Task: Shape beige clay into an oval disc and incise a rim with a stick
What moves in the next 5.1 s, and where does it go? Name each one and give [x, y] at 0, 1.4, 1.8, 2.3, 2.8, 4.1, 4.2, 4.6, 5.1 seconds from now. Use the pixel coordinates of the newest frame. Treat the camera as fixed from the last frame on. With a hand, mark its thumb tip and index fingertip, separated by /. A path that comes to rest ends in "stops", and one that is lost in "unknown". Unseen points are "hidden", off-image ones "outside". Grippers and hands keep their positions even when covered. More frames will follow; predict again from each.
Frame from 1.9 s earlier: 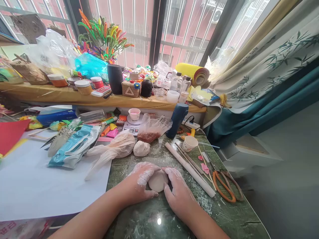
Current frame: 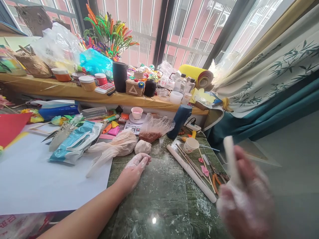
beige clay disc: [232, 161] [155, 191] [154, 191] [153, 183] [197, 171] [157, 190] [157, 190] [163, 185] [158, 187]
left hand: [149, 157]/[151, 160] [154, 212]/[169, 173] [154, 204]/[166, 178] [156, 170]/[154, 162] [148, 157]/[149, 158] [155, 184]/[160, 176] [155, 184]/[160, 176] [162, 176]/[160, 166] [148, 155]/[147, 154]
right hand: [211, 182]/[221, 159] [162, 189]/[159, 181] [164, 182]/[162, 172] [161, 181]/[155, 176] [186, 201]/[184, 182] [161, 207]/[163, 177] [161, 207]/[163, 177] [166, 185]/[160, 176] unknown

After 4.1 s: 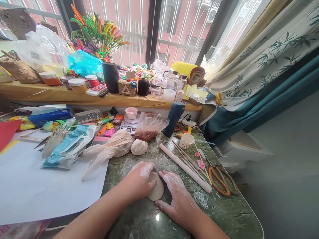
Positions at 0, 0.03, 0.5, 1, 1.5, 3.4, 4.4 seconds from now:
beige clay disc: [155, 187] [155, 187] [160, 182] [155, 184] [151, 187] hidden [150, 189]
left hand: [152, 182]/[157, 174] [152, 182]/[157, 174] [158, 174]/[156, 163] [143, 154]/[143, 153] [148, 201]/[158, 173] [145, 157]/[146, 160] [143, 207]/[158, 172]
right hand: [159, 204]/[160, 174] [159, 203]/[160, 174] [162, 182]/[157, 174] unknown

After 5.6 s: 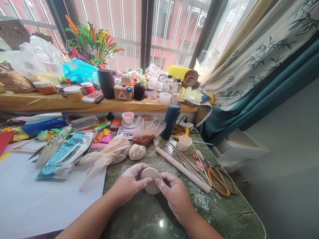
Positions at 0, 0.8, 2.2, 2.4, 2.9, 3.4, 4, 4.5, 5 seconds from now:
beige clay disc: [152, 181] [155, 181] [153, 178] [153, 179] [152, 178] [154, 179] [154, 179] [154, 179] [158, 179]
left hand: [151, 180]/[150, 172] [149, 180]/[152, 176] [148, 178]/[150, 175] [148, 178]/[151, 174] [148, 179]/[152, 175] [148, 178]/[151, 173] [149, 181]/[152, 179] [151, 182]/[154, 181] [149, 180]/[152, 177]
right hand: [155, 182]/[153, 181] [158, 186]/[155, 180] [159, 186]/[157, 186] [161, 186]/[158, 187] [159, 187]/[158, 188] [161, 186]/[158, 185] [159, 186]/[160, 190] [158, 186]/[157, 186] [160, 184]/[159, 184]

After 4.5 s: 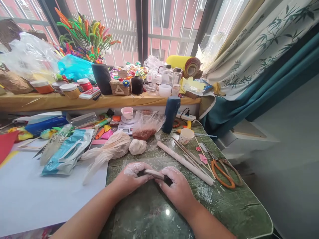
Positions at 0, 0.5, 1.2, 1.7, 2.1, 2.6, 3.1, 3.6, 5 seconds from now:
left hand: [151, 177]/[154, 176] [149, 176]/[152, 172] [150, 179]/[154, 173] [151, 180]/[155, 175] [151, 178]/[155, 176] [151, 177]/[157, 176] [149, 172]/[151, 170] [150, 176]/[154, 170] [150, 175]/[154, 171]
right hand: [158, 181]/[158, 181] [161, 178]/[159, 179] [159, 179]/[157, 175] [159, 180]/[158, 174] [159, 179]/[157, 177] [159, 179]/[158, 175] [158, 182]/[156, 174] [159, 179]/[158, 178] [161, 180]/[160, 179]

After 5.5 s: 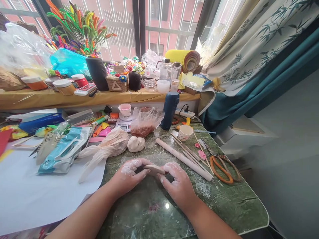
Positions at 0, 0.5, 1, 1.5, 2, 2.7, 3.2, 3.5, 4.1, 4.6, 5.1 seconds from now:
left hand: [148, 171]/[153, 168] [147, 176]/[154, 169] [149, 175]/[152, 172] [147, 172]/[152, 169] [149, 172]/[152, 167] [149, 177]/[153, 169] [148, 162]/[149, 163] [150, 169]/[150, 166] [151, 176]/[156, 172] [150, 172]/[153, 167] [147, 172]/[151, 166]
right hand: [160, 175]/[158, 176] [160, 176]/[157, 171] [158, 178]/[156, 175] [158, 178]/[155, 172] [159, 176]/[157, 175] [158, 177]/[158, 180] [166, 169]/[161, 167] [160, 175]/[160, 176] [156, 178]/[157, 177] stops

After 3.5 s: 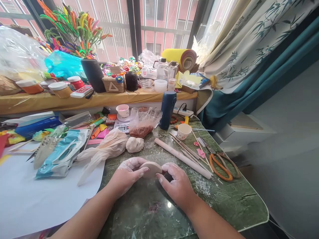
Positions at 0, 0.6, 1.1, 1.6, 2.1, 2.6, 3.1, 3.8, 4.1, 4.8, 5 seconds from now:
left hand: [149, 169]/[149, 166] [151, 177]/[156, 172] [149, 172]/[152, 167] [146, 172]/[150, 166] [146, 171]/[149, 167] [145, 171]/[148, 163] [147, 175]/[152, 168] [147, 175]/[152, 171] [148, 175]/[153, 171] [147, 172]/[150, 167] [147, 171]/[149, 165]

